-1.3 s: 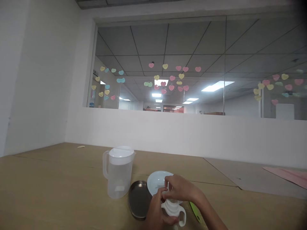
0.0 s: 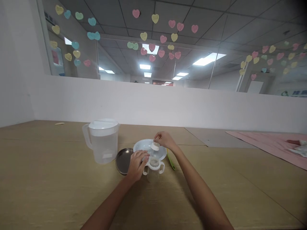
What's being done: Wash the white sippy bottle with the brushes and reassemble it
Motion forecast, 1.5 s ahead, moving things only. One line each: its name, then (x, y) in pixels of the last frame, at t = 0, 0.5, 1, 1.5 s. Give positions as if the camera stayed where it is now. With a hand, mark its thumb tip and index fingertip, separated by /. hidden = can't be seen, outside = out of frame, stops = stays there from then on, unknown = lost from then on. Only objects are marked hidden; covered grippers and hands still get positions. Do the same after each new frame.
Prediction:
white bottle lid with nipple and straw: (155, 146) (155, 146) (165, 142) (142, 153)
left hand: (147, 157)/(151, 157) (146, 155)/(150, 155) (147, 157)/(150, 157) (146, 155)/(143, 146)
right hand: (155, 141)/(155, 140) (156, 141)/(155, 141) (166, 136)/(166, 137) (141, 146)/(142, 146)

